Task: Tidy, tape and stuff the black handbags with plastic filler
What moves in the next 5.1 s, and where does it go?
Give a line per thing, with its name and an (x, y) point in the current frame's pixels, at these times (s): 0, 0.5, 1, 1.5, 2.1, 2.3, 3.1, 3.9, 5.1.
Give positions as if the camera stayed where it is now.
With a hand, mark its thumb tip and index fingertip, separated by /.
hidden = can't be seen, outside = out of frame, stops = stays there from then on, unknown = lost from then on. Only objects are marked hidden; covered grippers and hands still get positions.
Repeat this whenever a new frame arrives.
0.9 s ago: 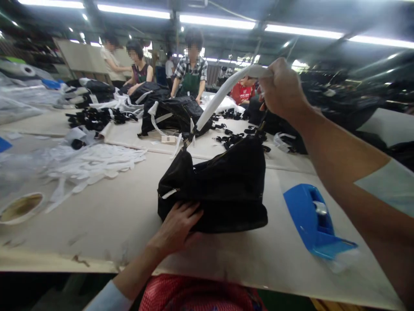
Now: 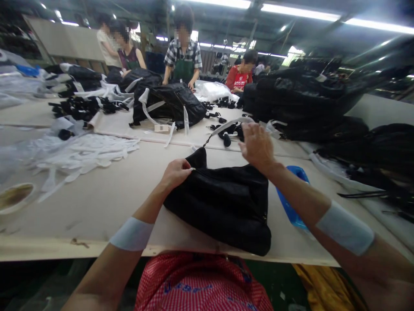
left hand: (192, 171)/(190, 172) (193, 157)/(192, 159) (192, 170)/(197, 170) (200, 171)/(204, 168) (195, 169)/(198, 170) (196, 169)/(198, 171) (194, 167)/(198, 171) (195, 173)/(199, 176) (198, 171)/(208, 172)
right hand: (238, 143)/(239, 129) (197, 166)/(196, 165) (205, 169)/(206, 170) (208, 166)/(210, 168) (205, 171)/(205, 167) (204, 172)/(199, 171) (201, 168)/(198, 171) (204, 173)/(201, 173) (229, 175)/(229, 178)

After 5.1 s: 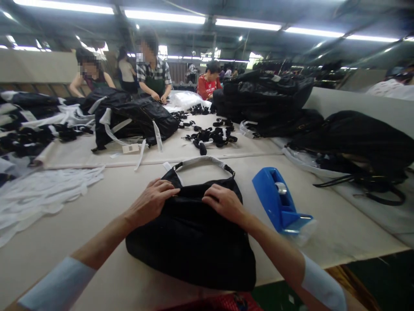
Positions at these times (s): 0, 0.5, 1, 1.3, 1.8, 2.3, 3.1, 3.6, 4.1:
black handbag with white-wrapped handle: (194, 233) (196, 226) (143, 191) (138, 201) (144, 199) (156, 197) (152, 190) (145, 187) (145, 185)
left hand: (167, 199)/(180, 197) (172, 269)/(187, 239) (115, 180)/(117, 164) (145, 277)/(152, 276) (132, 257)/(133, 257) (149, 250)/(153, 227) (134, 223)/(142, 211) unknown
right hand: (205, 194)/(206, 198) (215, 163)/(215, 163) (206, 154)/(206, 155) outside (176, 215)/(171, 199) (182, 218)/(180, 212) (196, 212)/(207, 216) (163, 186)/(164, 186) (164, 184)/(165, 181)

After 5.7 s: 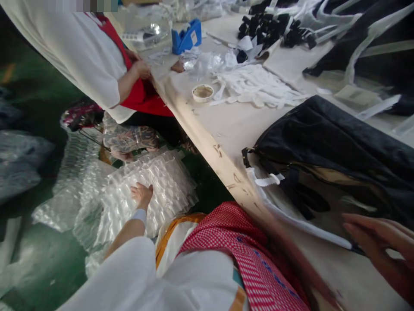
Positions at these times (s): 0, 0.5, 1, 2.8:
black handbag with white-wrapped handle: (336, 160) (336, 160) (336, 160) (317, 142)
clear plastic air-cushion filler sheet: (150, 192) (142, 198) (153, 145) outside
left hand: (155, 186)/(146, 177) (181, 197)/(174, 187) (150, 190)/(158, 166) outside

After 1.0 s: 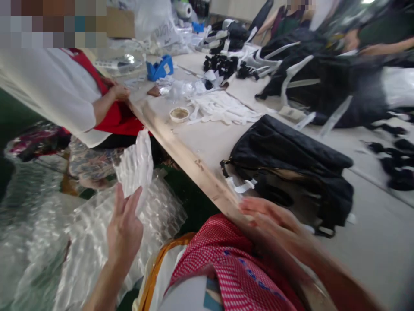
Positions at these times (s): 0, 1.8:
black handbag with white-wrapped handle: (294, 162) (276, 150)
clear plastic air-cushion filler sheet: (136, 168) outside
left hand: (135, 218)/(143, 190) (367, 201)/(350, 193)
right hand: (252, 216)/(238, 198) outside

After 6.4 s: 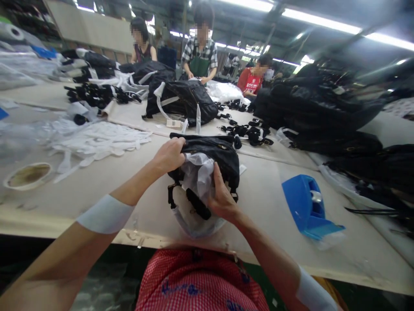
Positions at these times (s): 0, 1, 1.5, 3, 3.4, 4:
black handbag with white-wrapped handle: (207, 157) (196, 146) (194, 149) (193, 149) (188, 151) (194, 154)
clear plastic air-cushion filler sheet: (198, 176) (180, 164) (173, 158) hidden hidden hidden
bundled black shoulder strap: (197, 204) (197, 204) (197, 204) (197, 204) (197, 204) (168, 184)
left hand: (179, 155)/(186, 148) (173, 144)/(182, 143) (164, 133)/(167, 133) (162, 164)/(171, 171) (166, 168)/(168, 171) (172, 160)/(181, 149)

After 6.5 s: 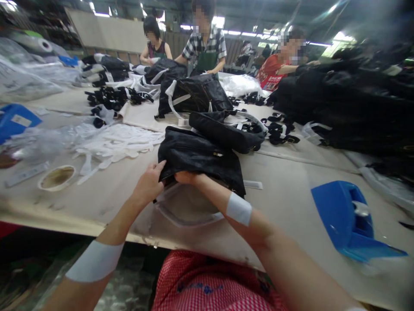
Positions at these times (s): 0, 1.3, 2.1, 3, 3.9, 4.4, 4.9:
black handbag with white-wrapped handle: (201, 160) (201, 163) (192, 173) (182, 171) (179, 186) (182, 191) (180, 200)
left hand: (164, 178)/(166, 160) (165, 202)/(163, 185) (174, 202)/(175, 189) (212, 191)/(211, 183) (191, 205)/(188, 208) (193, 224)/(191, 229) (177, 238)/(177, 240)
right hand: (173, 177)/(170, 168) (230, 195)/(232, 177) (250, 205)/(238, 187) (228, 200)/(227, 165) (228, 210)/(221, 213) (205, 230)/(205, 230) (205, 241)/(205, 241)

